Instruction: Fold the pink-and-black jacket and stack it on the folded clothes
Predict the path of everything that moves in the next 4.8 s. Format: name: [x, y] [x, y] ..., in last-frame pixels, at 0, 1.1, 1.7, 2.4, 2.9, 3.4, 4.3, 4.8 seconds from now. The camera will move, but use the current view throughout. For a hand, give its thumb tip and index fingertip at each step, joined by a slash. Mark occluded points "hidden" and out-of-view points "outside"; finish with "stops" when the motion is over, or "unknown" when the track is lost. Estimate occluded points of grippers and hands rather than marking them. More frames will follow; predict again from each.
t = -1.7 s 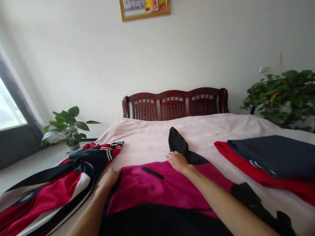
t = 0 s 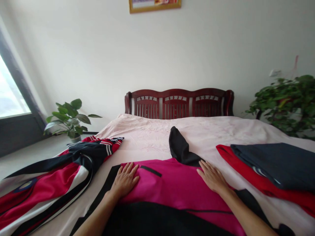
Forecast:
pink-and-black jacket: [172, 202] [172, 202] [172, 202] [172, 198] [171, 196] [169, 199] [166, 210] [167, 214]
left hand: [138, 176]/[138, 165] [139, 175]/[138, 165] [138, 174]/[139, 164] [138, 175]/[139, 164] [129, 167]/[128, 158] [117, 170]/[120, 168] [112, 178]/[116, 180] [110, 188]/[119, 180]

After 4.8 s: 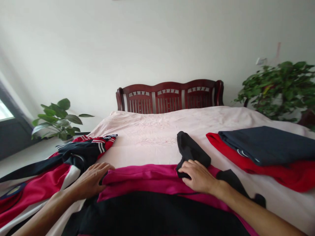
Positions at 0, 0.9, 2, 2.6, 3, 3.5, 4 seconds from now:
pink-and-black jacket: [160, 200] [157, 199] [170, 194] [166, 195] [166, 196] [163, 199] [159, 197]
left hand: [104, 183]/[113, 175] [105, 190]/[114, 185] [166, 204]/[174, 186] [143, 159]/[152, 159] [142, 174]/[141, 170] [111, 173]/[113, 173] [100, 184]/[102, 175]
right hand: [184, 176]/[178, 174] [173, 160]/[172, 162] [178, 151]/[180, 146] [174, 167]/[168, 165] [195, 159]/[187, 151] [191, 158]/[187, 153] [188, 163]/[186, 159]

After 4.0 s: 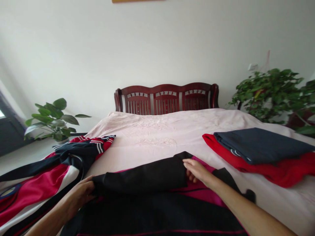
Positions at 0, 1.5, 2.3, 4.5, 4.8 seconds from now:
pink-and-black jacket: [157, 197] [155, 201] [162, 202] [159, 187] [160, 186]
left hand: [99, 184]/[101, 175] [106, 166]/[105, 171] [95, 181]/[97, 178] [93, 184]/[94, 186] [95, 186]/[91, 185]
right hand: [186, 163]/[183, 159] [184, 186]/[172, 174] [191, 191]/[177, 184] [179, 172]/[182, 174] [187, 172]/[187, 172]

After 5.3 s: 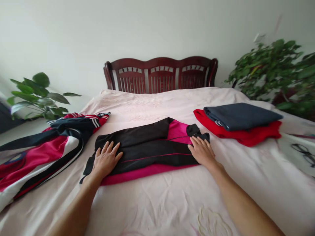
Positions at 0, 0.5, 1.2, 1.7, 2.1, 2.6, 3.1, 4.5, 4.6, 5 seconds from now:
pink-and-black jacket: [150, 151] [148, 153] [156, 152] [156, 155] [154, 154] [155, 154] [155, 154] [152, 157] stops
left hand: [121, 153]/[119, 143] [121, 152]/[119, 143] [122, 152]/[121, 144] [106, 145]/[109, 140] [104, 137]/[108, 134] [107, 139]/[109, 138] unknown
right hand: [190, 145]/[190, 138] [203, 143]/[206, 136] unknown

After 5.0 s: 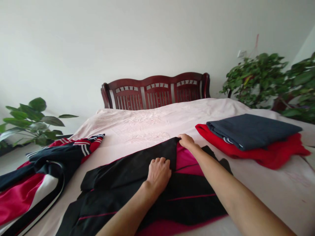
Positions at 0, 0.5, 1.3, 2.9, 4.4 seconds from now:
pink-and-black jacket: [153, 190] [149, 190] [157, 189] [158, 194] [184, 183]
left hand: [170, 169]/[170, 164] [167, 172]/[174, 167] [127, 175]/[129, 163] unknown

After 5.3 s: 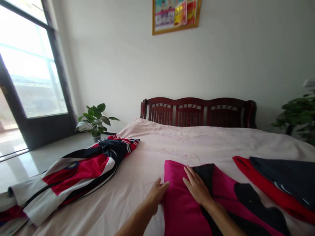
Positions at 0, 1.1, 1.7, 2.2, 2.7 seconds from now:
pink-and-black jacket: [209, 200] [176, 206] [191, 210] [190, 213] [189, 213]
left hand: [170, 182]/[167, 178] [171, 175]/[169, 163] outside/[215, 216] outside [164, 194]/[156, 186]
right hand: [183, 178]/[183, 167] [186, 165]/[165, 166] [180, 163]/[176, 155] [173, 170]/[174, 160] unknown

